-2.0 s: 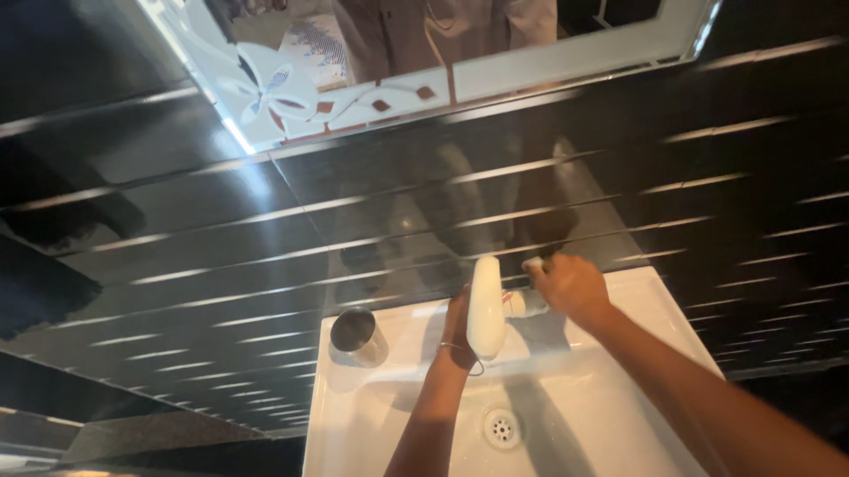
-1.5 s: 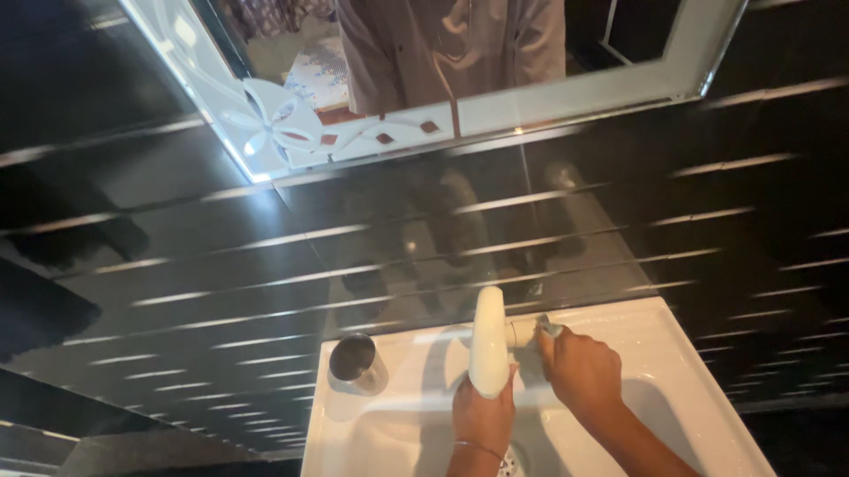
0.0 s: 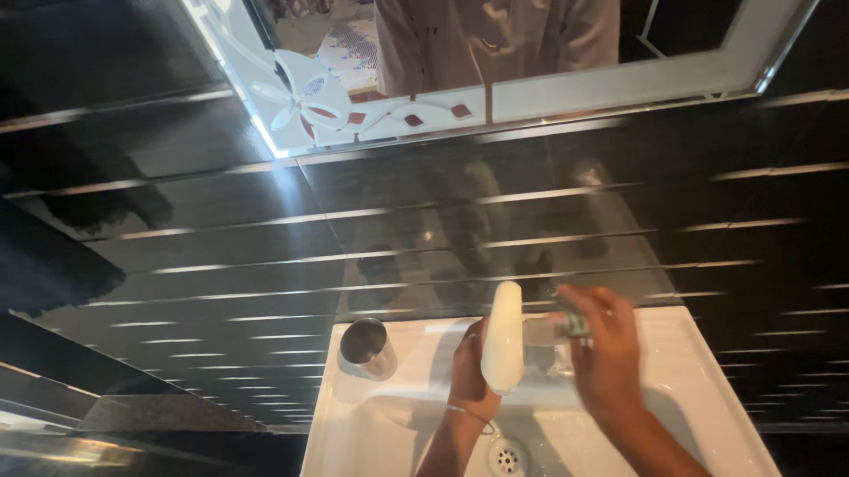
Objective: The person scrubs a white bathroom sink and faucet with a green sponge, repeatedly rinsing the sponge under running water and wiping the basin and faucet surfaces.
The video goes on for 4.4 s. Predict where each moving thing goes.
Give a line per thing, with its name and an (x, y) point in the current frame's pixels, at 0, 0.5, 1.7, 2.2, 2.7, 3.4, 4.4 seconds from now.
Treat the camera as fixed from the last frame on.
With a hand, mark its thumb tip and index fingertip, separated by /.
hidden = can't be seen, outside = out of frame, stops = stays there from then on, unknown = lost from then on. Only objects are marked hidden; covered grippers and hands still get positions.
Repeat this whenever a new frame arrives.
green sponge: (573, 325) hidden (555, 323) (558, 328) (561, 333) hidden (539, 335)
left hand: (505, 336)/(509, 320) (508, 350)/(507, 314) (493, 344)/(498, 316) (511, 338)/(512, 320) (541, 397)/(549, 340) (529, 387)/(541, 329) (522, 379)/(557, 333)
right hand: (565, 330)/(567, 292) (540, 342)/(534, 315) (537, 352)/(523, 321) (543, 356)/(527, 323) (588, 333)/(568, 325) (555, 332)/(562, 332) (560, 335)/(563, 335)

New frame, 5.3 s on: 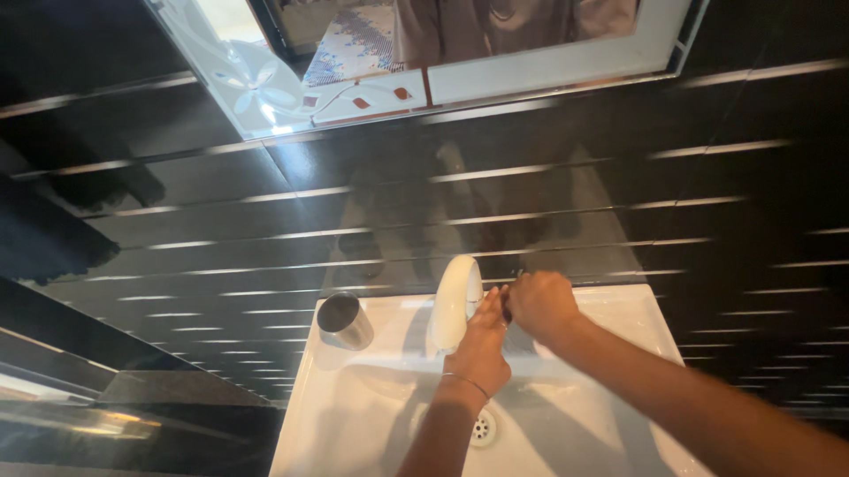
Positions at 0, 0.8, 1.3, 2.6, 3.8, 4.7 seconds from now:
green sponge: (507, 305) (516, 298) (552, 313) hidden hidden (400, 320)
left hand: (489, 352)/(506, 299) (507, 354)/(513, 309) (500, 353)/(507, 291) (444, 364)/(441, 323) (401, 366)/(405, 328) (397, 342)/(405, 312)
right hand: (521, 303)/(529, 302) (516, 294)/(534, 303) (552, 320)/(559, 323) (487, 342)/(483, 328) (482, 356)/(469, 328) (394, 373)/(399, 326)

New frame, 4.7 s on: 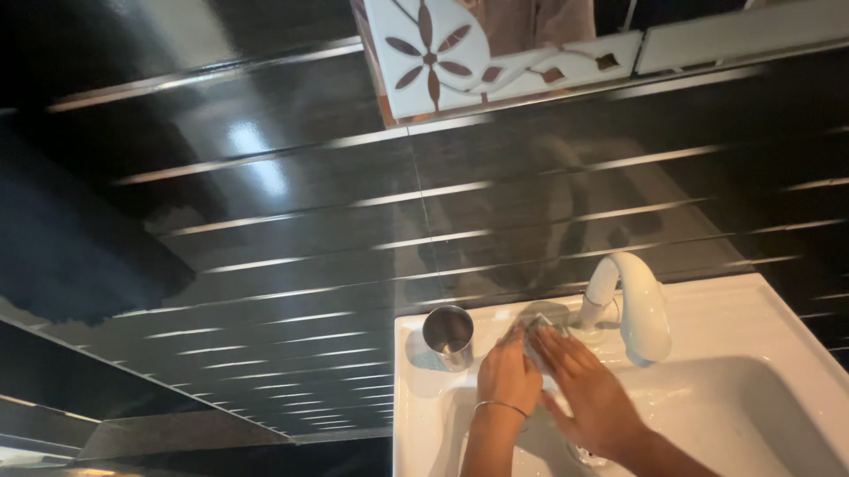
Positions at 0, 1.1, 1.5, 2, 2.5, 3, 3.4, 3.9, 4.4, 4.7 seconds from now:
green sponge: (536, 331) hidden hidden (580, 325) (557, 301) hidden hidden hidden hidden (597, 377)
left hand: (523, 357)/(519, 323) (596, 382)/(561, 318) (584, 381)/(566, 331) (591, 346)/(576, 327) (567, 325)/(578, 319) (549, 341)/(574, 320) (567, 340)/(571, 308) (579, 353)/(576, 326) (623, 388)/(627, 358) (645, 393)/(657, 364)
right hand: (540, 392)/(538, 337) (629, 354)/(630, 331) (649, 352)/(642, 329) (605, 361)/(600, 340) (660, 376)/(650, 341) (651, 380)/(640, 337) (649, 378)/(644, 338) (631, 388)/(623, 345) (642, 384)/(631, 350) (640, 386)/(641, 371)

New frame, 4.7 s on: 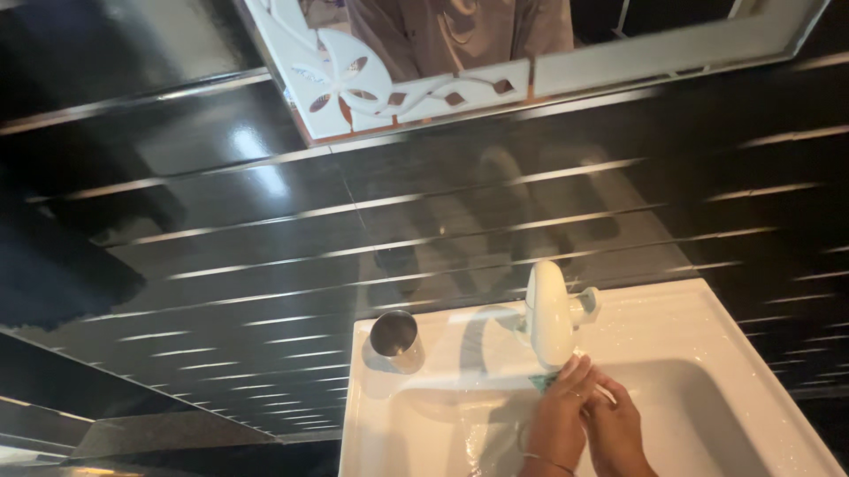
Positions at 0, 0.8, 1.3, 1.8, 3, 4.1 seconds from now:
green sponge: (544, 382) (645, 332) (652, 319) (646, 334) (538, 372) (428, 401)
left hand: (581, 398)/(594, 370) (522, 386)/(497, 327) (517, 387)/(509, 330) (518, 396)/(514, 339) (455, 457)/(469, 400) outside/(408, 453)
right hand: (587, 391)/(591, 376) (664, 339)/(667, 327) (641, 323)/(655, 310) (638, 361)/(629, 327) (565, 401)/(529, 374) (456, 407)/(454, 397)

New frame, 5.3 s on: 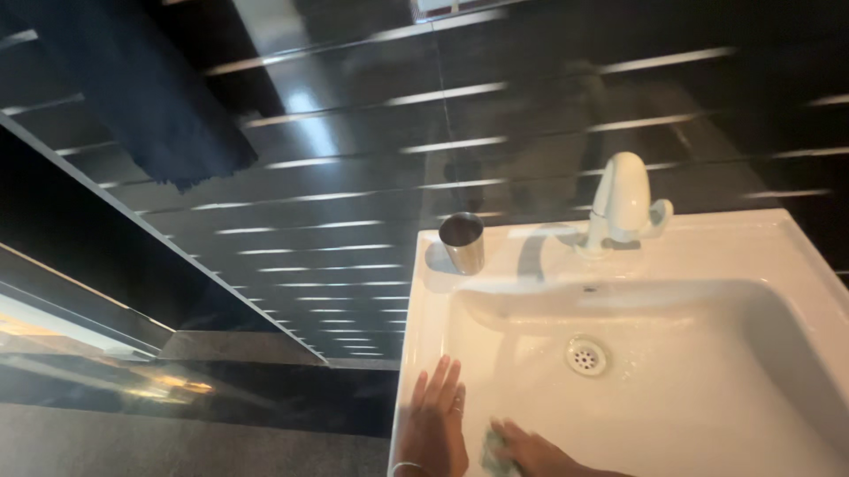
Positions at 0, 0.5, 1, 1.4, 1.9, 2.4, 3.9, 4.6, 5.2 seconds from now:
green sponge: (496, 452) (522, 451) hidden hidden hidden hidden hidden hidden hidden
left hand: (454, 409)/(458, 383) (465, 435)/(482, 414) (458, 454)/(486, 424) (456, 462)/(471, 432) (460, 460)/(467, 436) (460, 461)/(472, 437) (463, 448)/(476, 419) (447, 433)/(456, 394) (624, 474)/outside
right hand: (516, 463)/(506, 424) (537, 476)/(530, 430) outside/(601, 454) outside outside outside/(592, 456) outside/(582, 443) outside outside

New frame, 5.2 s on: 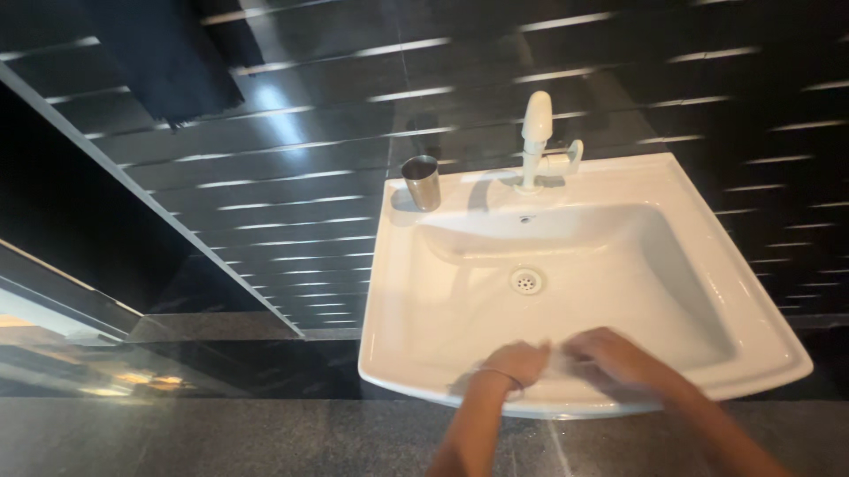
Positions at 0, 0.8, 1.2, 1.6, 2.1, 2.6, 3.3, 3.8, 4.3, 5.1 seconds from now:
green sponge: hidden hidden hidden hidden (408, 276) (398, 252) (405, 255) (438, 312) (426, 343) (572, 298)
left hand: (548, 349)/(536, 359) (451, 337)/(452, 308) (446, 298)/(447, 281) (419, 309)/(419, 274) (413, 287)/(405, 254) (405, 260)/(394, 229) (412, 267)/(399, 235) (434, 312)/(432, 290) (422, 296)/(429, 288) (421, 276)/(433, 273)
right hand: (576, 352)/(566, 346) (646, 348)/(641, 347) (574, 350)/(573, 343) (558, 355)/(559, 350) (557, 352)/(560, 345) (557, 352)/(558, 341) (557, 348)/(561, 340) (436, 313)/(436, 308) (420, 356)/(436, 326) (555, 314)/(559, 284)

